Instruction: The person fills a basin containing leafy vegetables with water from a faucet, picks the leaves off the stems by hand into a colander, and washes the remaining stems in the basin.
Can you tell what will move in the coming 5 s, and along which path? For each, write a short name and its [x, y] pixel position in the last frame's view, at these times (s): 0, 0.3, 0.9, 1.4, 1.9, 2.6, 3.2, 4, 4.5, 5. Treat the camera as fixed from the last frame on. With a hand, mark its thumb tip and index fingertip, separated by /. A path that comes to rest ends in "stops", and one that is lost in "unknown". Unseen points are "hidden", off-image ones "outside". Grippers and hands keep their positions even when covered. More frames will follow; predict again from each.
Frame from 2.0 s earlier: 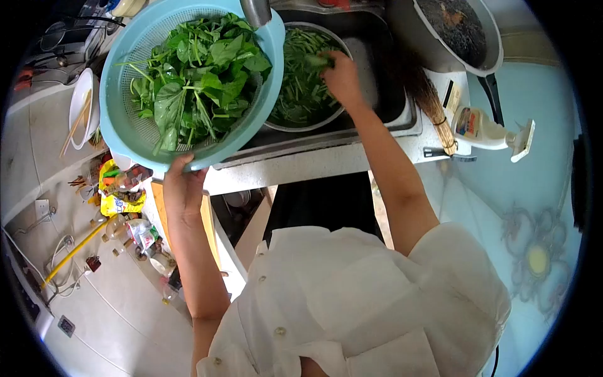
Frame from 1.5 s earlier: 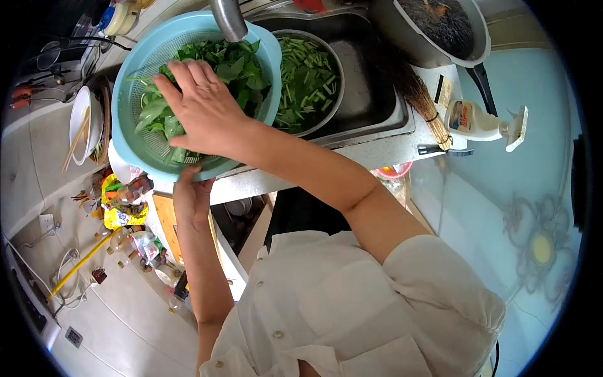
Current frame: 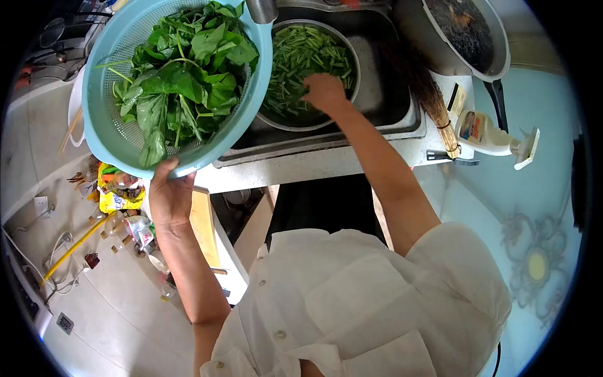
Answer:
light blue plastic colander with leaves: [177, 83] [178, 82] [180, 82] [186, 80] [191, 79] [190, 77] [189, 80] [189, 75] [211, 71] [202, 71]
green vegetable stems: [303, 68] [314, 68] [301, 75] [302, 75] [308, 78] [318, 82] [324, 80] [324, 80] [324, 80] hidden
handful of green leaves: hidden hidden hidden hidden hidden [312, 58] [321, 54] [355, 60] [145, 117] hidden
left hand: [172, 159]/[168, 148] [173, 157]/[169, 146] [174, 155]/[171, 146] [177, 154]/[174, 147] [181, 154]/[179, 146] [183, 153]/[178, 145] [181, 155]/[178, 145] [183, 151]/[179, 145] [196, 141]/[204, 128] [195, 147]/[193, 136]
right hand: [307, 98]/[311, 90] [278, 89]/[273, 78] [319, 90]/[330, 73] [319, 85]/[317, 82] [314, 80]/[317, 68] [302, 67]/[315, 46] [309, 68]/[317, 61] [342, 62]/[350, 63] [156, 140]/[155, 94] [304, 70]/[300, 60]

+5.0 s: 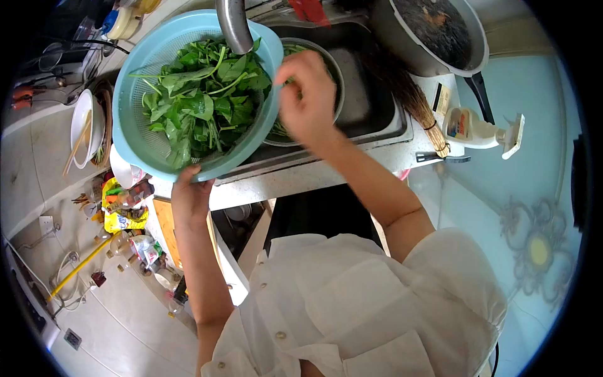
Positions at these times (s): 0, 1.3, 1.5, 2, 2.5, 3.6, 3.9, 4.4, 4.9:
light blue plastic colander with leaves: [197, 95] [180, 100] [179, 101] [180, 104] [179, 106] [184, 109] [185, 109] [185, 107] [201, 105]
green vegetable stems: hidden [288, 91] [286, 91] [284, 95] [278, 98] [295, 93] [291, 102] [309, 102] [309, 102]
handful of green leaves: hidden hidden hidden hidden hidden hidden [310, 64] [305, 82] [181, 109]
left hand: [195, 166]/[192, 156] [177, 170]/[174, 163] [177, 171]/[174, 164] [179, 173]/[174, 164] [178, 174]/[175, 166] [184, 179]/[180, 171] [184, 178]/[179, 169] [184, 177]/[180, 169] [202, 172]/[199, 161]
right hand: [286, 90]/[281, 82] [309, 98]/[313, 88] [307, 97]/[310, 88] [282, 69]/[286, 72] [288, 66]/[284, 65] [286, 110]/[289, 102] [300, 83]/[307, 76] [309, 88]/[307, 81] [215, 118]/[183, 92]

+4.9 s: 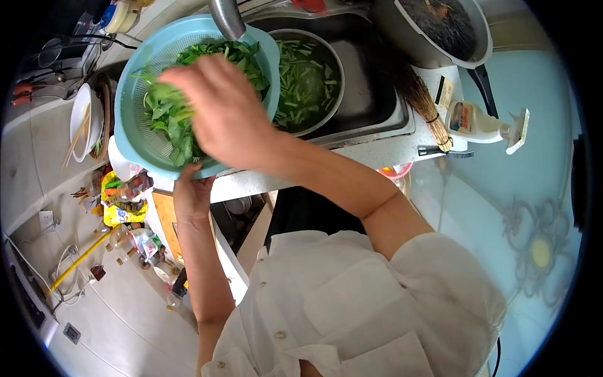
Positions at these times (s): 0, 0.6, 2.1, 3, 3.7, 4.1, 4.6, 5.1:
light blue plastic colander with leaves: [196, 96] [193, 92] [171, 96] [175, 93] [171, 98] stops
green vegetable stems: [305, 85] [305, 85] [287, 83] [282, 89] [282, 89] [286, 91] stops
handful of green leaves: [170, 98] [198, 119] hidden hidden hidden hidden hidden hidden
left hand: [197, 164]/[194, 152] [188, 163]/[185, 150] [163, 166]/[158, 152] [171, 164]/[167, 153] [169, 170]/[164, 157] stops
right hand: [204, 106]/[170, 81] [309, 68]/[303, 54] [310, 72]/[292, 77] [297, 76]/[290, 57] [300, 56]/[297, 47] [278, 69]/[281, 69] [296, 61]/[304, 56] [288, 89]/[300, 79]

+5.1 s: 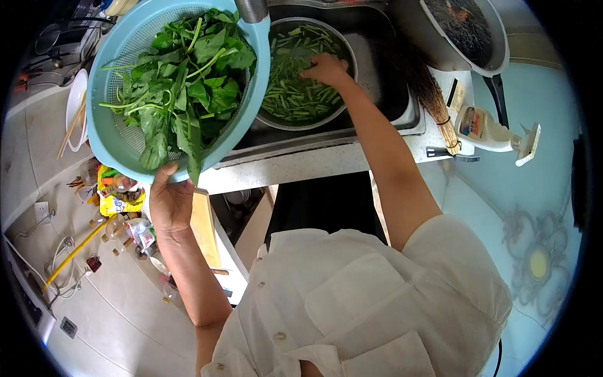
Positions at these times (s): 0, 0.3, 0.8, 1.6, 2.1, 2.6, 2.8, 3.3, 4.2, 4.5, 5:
light blue plastic colander with leaves: [178, 87] [182, 87] [189, 88] [191, 92] [172, 90] stops
green vegetable stems: [300, 81] [301, 86] [301, 86] [301, 86] [291, 80] [301, 70] [292, 76] [307, 71] [296, 74] [296, 76] [302, 71]
left hand: [171, 162]/[166, 150] [174, 164]/[169, 151] [189, 160]/[185, 147] [189, 165]/[186, 154] [171, 167]/[167, 155] [173, 163]/[170, 152] [174, 166]/[170, 156] [172, 165]/[168, 154] stops
right hand: [298, 80]/[310, 70] [303, 52]/[301, 56] [235, 90]/[215, 62] [316, 29]/[301, 41] [280, 85]/[291, 74] [289, 103]/[276, 98] [307, 77]/[299, 64] [266, 81]/[266, 62] [302, 43]/[296, 53] [304, 44]/[307, 40] [295, 87]/[293, 77]

